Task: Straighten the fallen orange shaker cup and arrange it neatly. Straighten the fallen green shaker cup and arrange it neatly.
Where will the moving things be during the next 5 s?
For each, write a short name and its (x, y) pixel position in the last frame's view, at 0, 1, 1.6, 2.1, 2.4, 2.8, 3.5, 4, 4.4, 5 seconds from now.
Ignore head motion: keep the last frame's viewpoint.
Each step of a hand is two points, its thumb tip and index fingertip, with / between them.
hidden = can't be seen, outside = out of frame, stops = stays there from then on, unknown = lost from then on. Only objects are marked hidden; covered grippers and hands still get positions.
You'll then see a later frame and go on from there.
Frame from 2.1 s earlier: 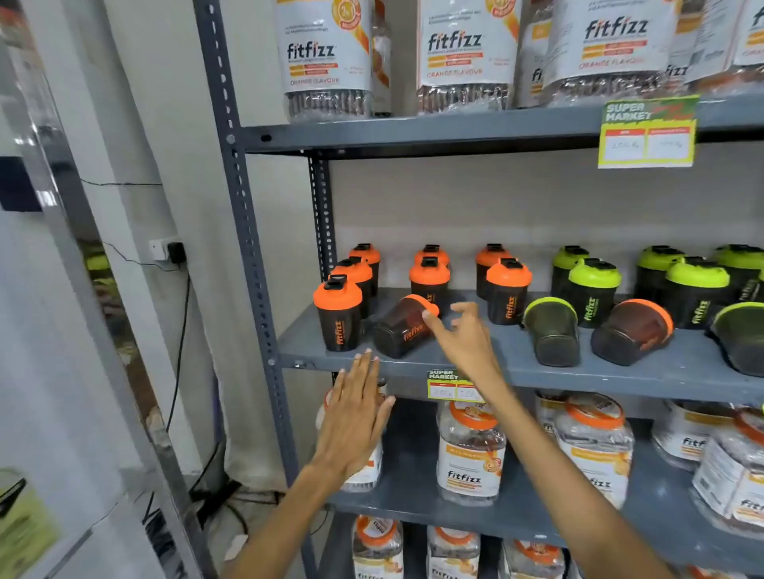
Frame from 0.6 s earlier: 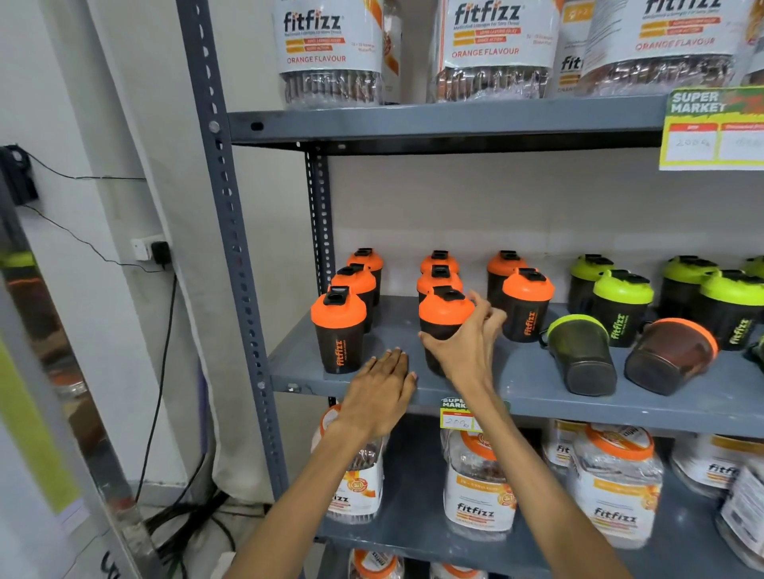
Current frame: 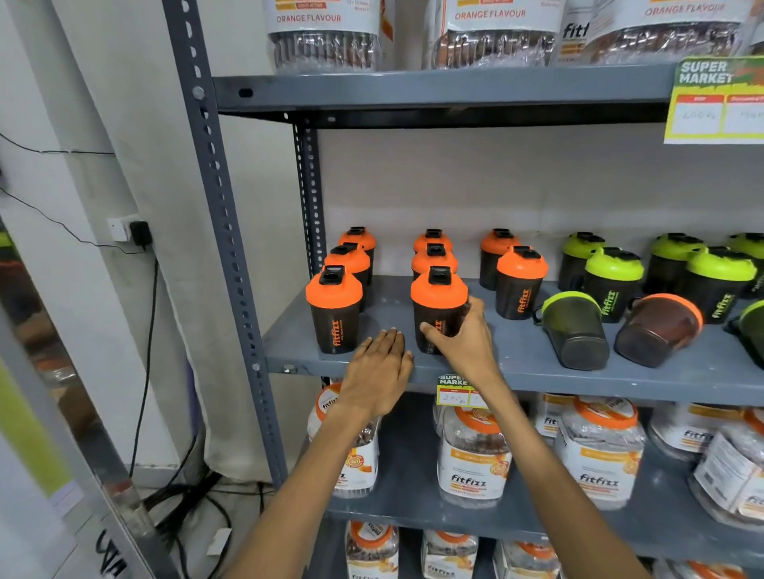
green-lidded black shaker cup: (574, 330) (577, 330) (617, 305) (632, 310) (648, 306) (648, 306) (648, 306) (648, 306) (616, 307) (647, 309)
orange-lidded black shaker cup: (658, 330) (658, 330) (658, 330) (658, 330) (646, 329) (654, 331) (572, 312) (540, 313) stops
right hand: (424, 328)/(459, 299) (558, 307)/(612, 303) (568, 303)/(626, 258) (579, 305)/(652, 275) (671, 298)/(733, 327) (659, 311)/(710, 335) (547, 334)/(620, 300) (536, 317)/(587, 306) (594, 342)/(646, 299) (607, 334)/(666, 317)

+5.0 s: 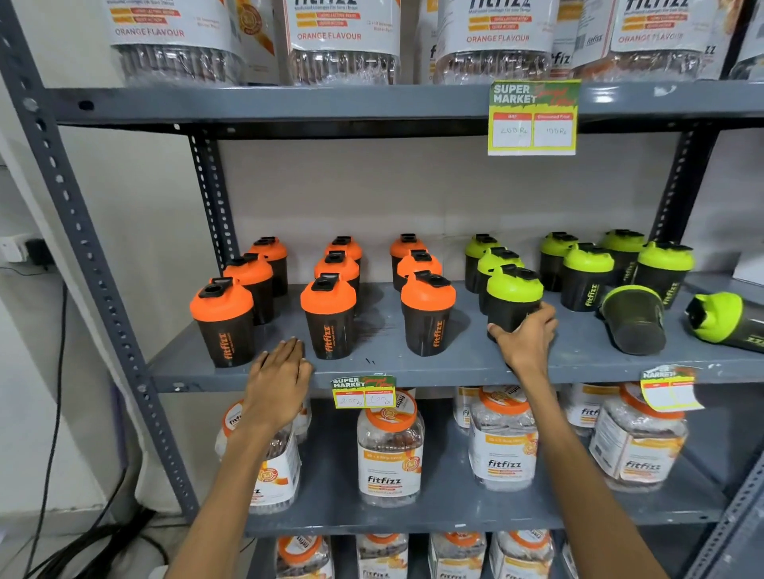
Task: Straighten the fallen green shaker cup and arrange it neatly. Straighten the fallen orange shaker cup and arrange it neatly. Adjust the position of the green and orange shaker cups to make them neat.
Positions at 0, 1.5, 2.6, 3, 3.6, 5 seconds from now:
green-lidded black shaker cup: (634, 319) (643, 321) (625, 301) (629, 306) stops
green-lidded black shaker cup: (729, 321) (729, 321) (729, 321) (729, 321) (715, 318) (709, 300)
left hand: (301, 360)/(299, 341) (591, 339)/(572, 329) (591, 339)/(569, 333) (590, 342)/(573, 344) (589, 341)/(573, 337) (647, 332)/(605, 314)
right hand: (488, 327)/(536, 308) (655, 298)/(683, 312) (609, 316)/(646, 286) (614, 325)/(645, 299) (730, 339)/(744, 273) (728, 321)/outside

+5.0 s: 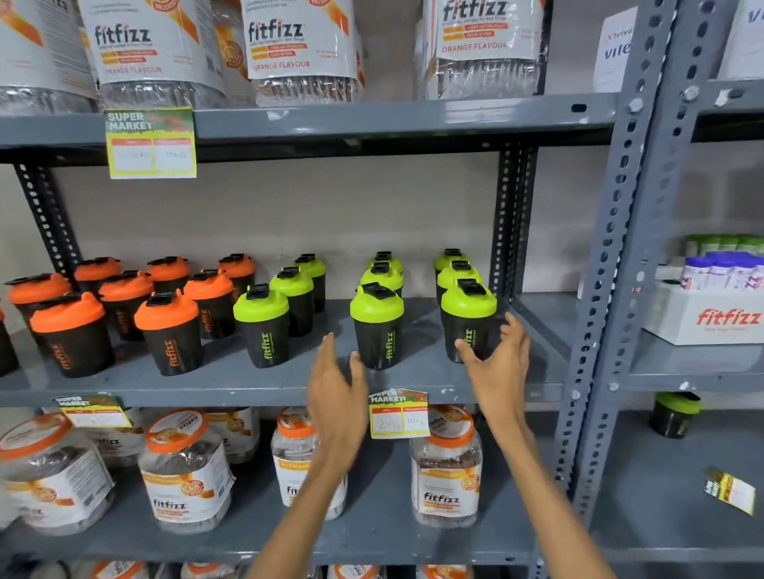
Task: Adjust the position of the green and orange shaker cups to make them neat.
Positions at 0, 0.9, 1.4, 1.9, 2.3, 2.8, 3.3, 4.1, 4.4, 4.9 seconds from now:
left hand: (355, 353)/(329, 334) (406, 338)/(356, 318) (401, 339)/(365, 317) (405, 341)/(364, 318) (410, 340)/(366, 319) (404, 343)/(355, 323) (379, 361)/(330, 340) (198, 337)/(123, 334) (193, 343)/(136, 339) (186, 348)/(151, 336)
right hand: (457, 343)/(508, 315) (448, 337)/(500, 315) (445, 339)/(488, 315) (446, 341)/(495, 316) (447, 343)/(496, 318) (447, 343)/(494, 320) (449, 375)/(461, 358) (231, 357)/(286, 327) (240, 354)/(281, 334) (238, 354)/(288, 331)

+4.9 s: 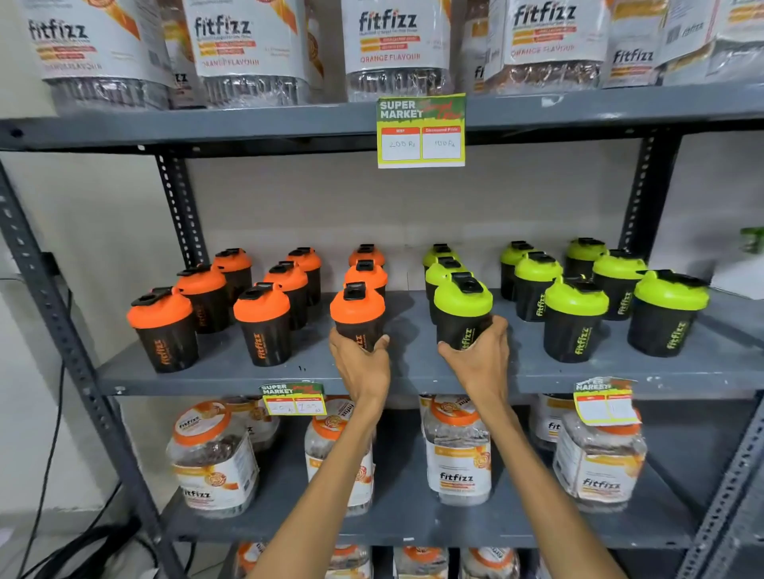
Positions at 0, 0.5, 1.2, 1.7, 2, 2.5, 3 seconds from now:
orange-lidded black shaker cup: (164, 330) (164, 330) (164, 330) (164, 330) (164, 330) (182, 324) (180, 325)
left hand: (386, 338)/(344, 325) (393, 340)/(350, 324) (396, 348)/(333, 330) (203, 370)/(147, 349) (184, 349)/(117, 341) (180, 354)/(139, 334) (179, 355)/(141, 336)
right hand: (440, 343)/(485, 320) (438, 351)/(481, 325) (445, 358)/(491, 330) (286, 371)/(302, 345) (238, 355)/(301, 326) (238, 351)/(279, 331) (235, 359)/(275, 336)

